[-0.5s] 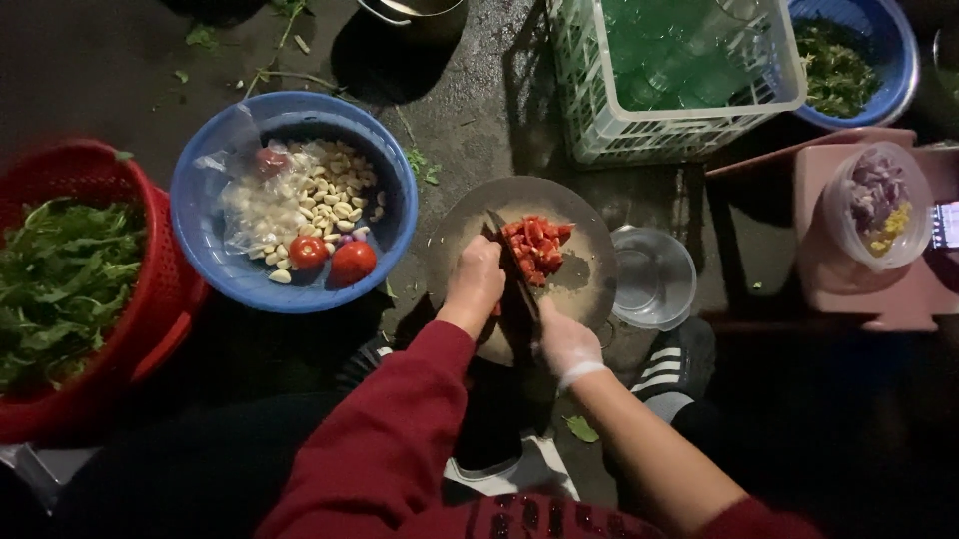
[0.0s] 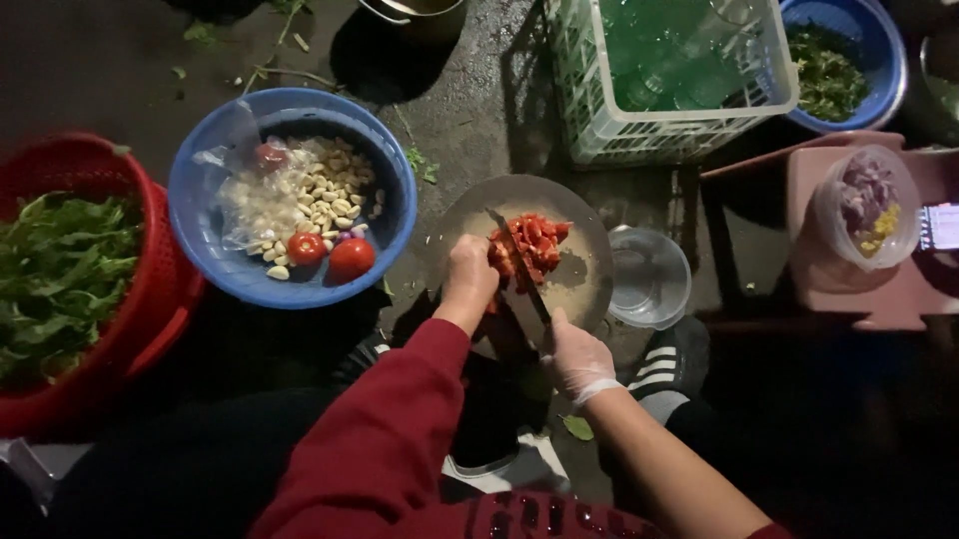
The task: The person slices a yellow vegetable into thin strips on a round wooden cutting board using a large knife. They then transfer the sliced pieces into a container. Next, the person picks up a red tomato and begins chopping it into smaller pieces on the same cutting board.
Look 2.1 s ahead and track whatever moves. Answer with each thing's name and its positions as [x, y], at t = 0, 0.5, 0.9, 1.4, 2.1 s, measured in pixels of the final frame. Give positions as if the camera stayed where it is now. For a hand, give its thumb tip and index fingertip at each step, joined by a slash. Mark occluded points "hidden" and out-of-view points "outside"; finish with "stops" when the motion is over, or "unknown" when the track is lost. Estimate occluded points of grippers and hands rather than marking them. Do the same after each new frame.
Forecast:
large kitchen knife: [521, 269] [512, 277] [503, 275] [503, 270] [517, 287]
red tomato wedge: [493, 304] [493, 304] [493, 304] [480, 295] [473, 263]
left hand: [485, 264]/[486, 258] [485, 264]/[485, 257] [473, 266]/[480, 269] [478, 281]/[465, 256] [483, 282]/[463, 253]
right hand: [542, 358]/[554, 325] [534, 353]/[540, 326] [527, 348]/[533, 318] [533, 344]/[539, 313] [544, 352]/[552, 321]

